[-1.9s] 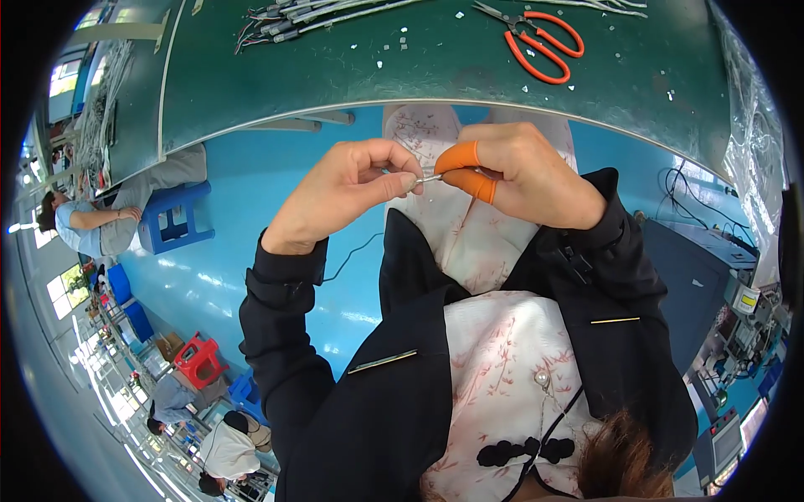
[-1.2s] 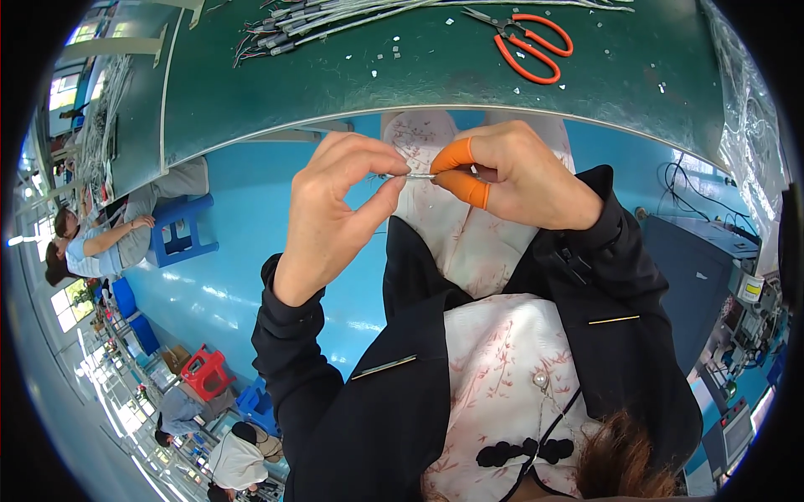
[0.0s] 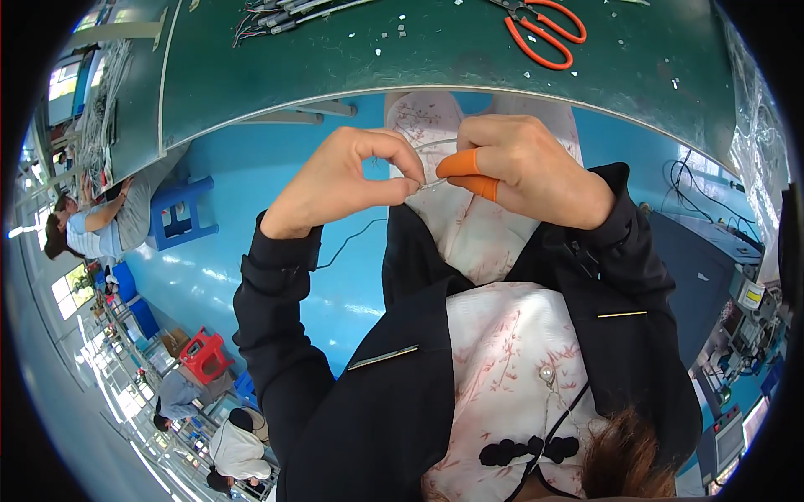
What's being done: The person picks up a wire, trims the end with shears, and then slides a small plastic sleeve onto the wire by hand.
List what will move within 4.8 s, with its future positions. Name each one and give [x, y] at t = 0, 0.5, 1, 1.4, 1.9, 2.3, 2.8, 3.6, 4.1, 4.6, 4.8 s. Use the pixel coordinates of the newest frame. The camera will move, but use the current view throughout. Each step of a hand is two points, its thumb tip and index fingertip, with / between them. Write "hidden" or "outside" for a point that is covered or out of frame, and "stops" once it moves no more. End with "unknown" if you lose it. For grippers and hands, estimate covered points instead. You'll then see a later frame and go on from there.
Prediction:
grey cable with stripped end: [433, 183] [442, 170] [445, 170] [457, 201] [455, 187] [458, 206] [455, 195] [437, 184] [424, 176] [433, 184] [442, 180]
left hand: [406, 192]/[412, 186] [420, 163]/[430, 158] [413, 153]/[410, 127] [419, 148]/[417, 129] [419, 146]/[411, 124] [409, 141]/[412, 134] [412, 144]/[411, 129] [388, 160]/[388, 148] [403, 176]/[406, 168] [402, 164]/[408, 151] [407, 164]/[412, 141]
right hand: [466, 180]/[454, 170] [463, 156]/[449, 146] [464, 154]/[451, 146] [483, 139]/[462, 147] [466, 155]/[449, 146] [469, 155]/[449, 160] [464, 155]/[447, 153] [459, 172]/[451, 161] [456, 177]/[445, 164] [457, 177]/[446, 165] [456, 168]/[444, 163]

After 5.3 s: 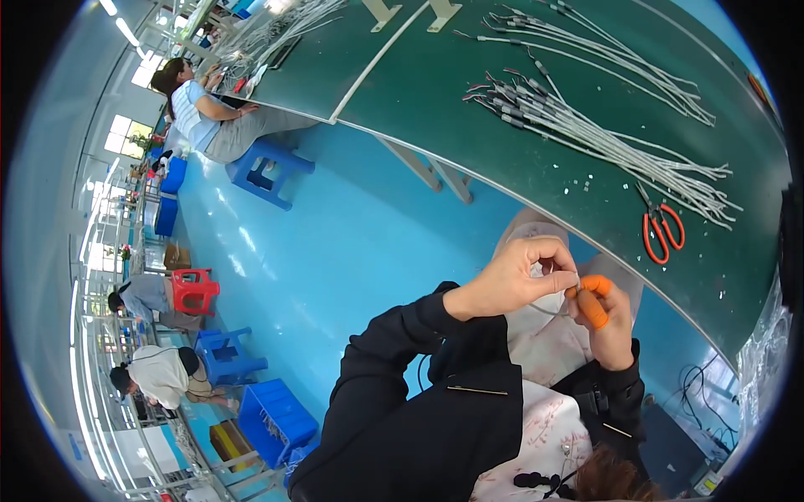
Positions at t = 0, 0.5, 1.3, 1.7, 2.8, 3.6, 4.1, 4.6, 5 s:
grey cable with stripped end: [553, 312] [572, 296] [550, 298] [561, 292] [552, 296] [575, 264] [576, 267] [577, 263] [572, 281]
left hand: [570, 289]/[569, 284] [573, 291]/[575, 289] [557, 283]/[560, 281] [563, 275]/[570, 260] [556, 282]/[563, 284] [572, 267]/[573, 262] [571, 276]/[580, 257] [567, 259]/[573, 254] [573, 268]/[577, 242]
right hand: [578, 299]/[573, 294] [581, 292]/[584, 281] [583, 276]/[577, 267] [580, 279]/[583, 269] [578, 284]/[575, 273] [581, 272]/[587, 262] [583, 272]/[594, 263] [584, 276]/[582, 265] [594, 273]/[590, 263]

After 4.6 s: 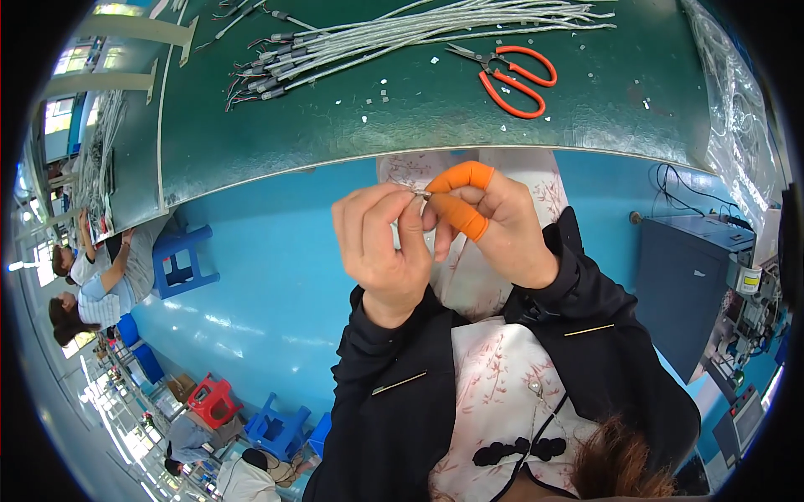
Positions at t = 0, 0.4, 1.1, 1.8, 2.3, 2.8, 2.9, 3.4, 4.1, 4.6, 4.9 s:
grey cable with stripped end: [422, 196] [429, 219] [417, 198] [387, 194] [387, 252] [395, 254] [394, 234] [413, 240] [416, 194] [398, 190] [401, 242]
left hand: [410, 199]/[408, 194] [419, 207]/[400, 180] [416, 207]/[407, 193] [367, 199]/[371, 195] [367, 260]/[363, 260] [382, 261]/[384, 257] [387, 250]/[389, 243] [406, 211]/[397, 195] [397, 195]/[401, 195] [386, 220]/[383, 199] [384, 248]/[380, 237]
right hand: [440, 205]/[431, 193] [450, 193]/[439, 184] [433, 209]/[428, 194] [415, 209]/[414, 199] [408, 247]/[400, 236] [413, 255]/[408, 250] [414, 249]/[409, 245] [435, 208]/[428, 205] [429, 213]/[423, 214] [424, 207]/[422, 194] [421, 240]/[413, 227]

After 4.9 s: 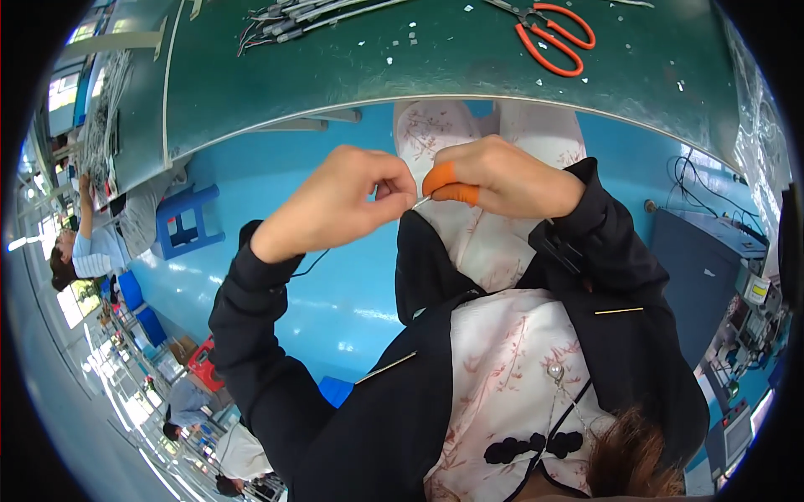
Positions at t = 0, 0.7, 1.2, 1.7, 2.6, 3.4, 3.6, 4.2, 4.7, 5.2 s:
grey cable with stripped end: [422, 201] [447, 199] [449, 191] [444, 116] [479, 125] [486, 139] [495, 138] [489, 137] [468, 116] [458, 151]
left hand: [404, 206]/[400, 194] [441, 146]/[439, 143] [444, 135]/[447, 128] [445, 125]/[447, 123] [472, 132]/[475, 132] [475, 135]/[477, 138] [485, 146]/[485, 138] [479, 146]/[480, 136] [455, 120]/[455, 115] [449, 123]/[448, 114]
right hand: [444, 200]/[436, 185] [464, 152]/[454, 160] [465, 153]/[462, 150] [491, 129]/[481, 121] [503, 109]/[479, 122] [486, 107]/[479, 134] [495, 108]/[490, 133] [500, 109]/[483, 130] [495, 123]/[481, 108] [469, 142]/[462, 120]

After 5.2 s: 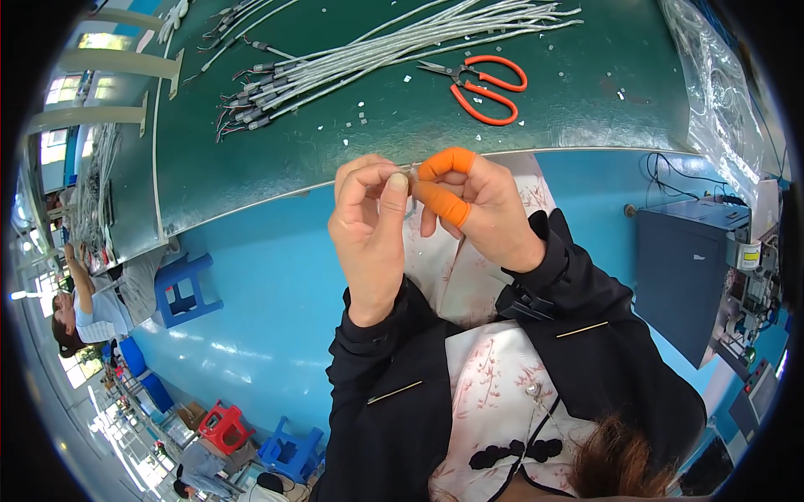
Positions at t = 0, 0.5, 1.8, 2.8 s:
grey cable with stripped end: [412, 207] [406, 182] [417, 186] [426, 175]
left hand: [401, 183]/[399, 176] [409, 195]/[393, 186] [407, 193]/[401, 190] [420, 182]/[413, 175]
right hand: [420, 197]/[413, 178] [424, 192]/[426, 179] [431, 199]/[433, 184] [449, 177]/[413, 172]

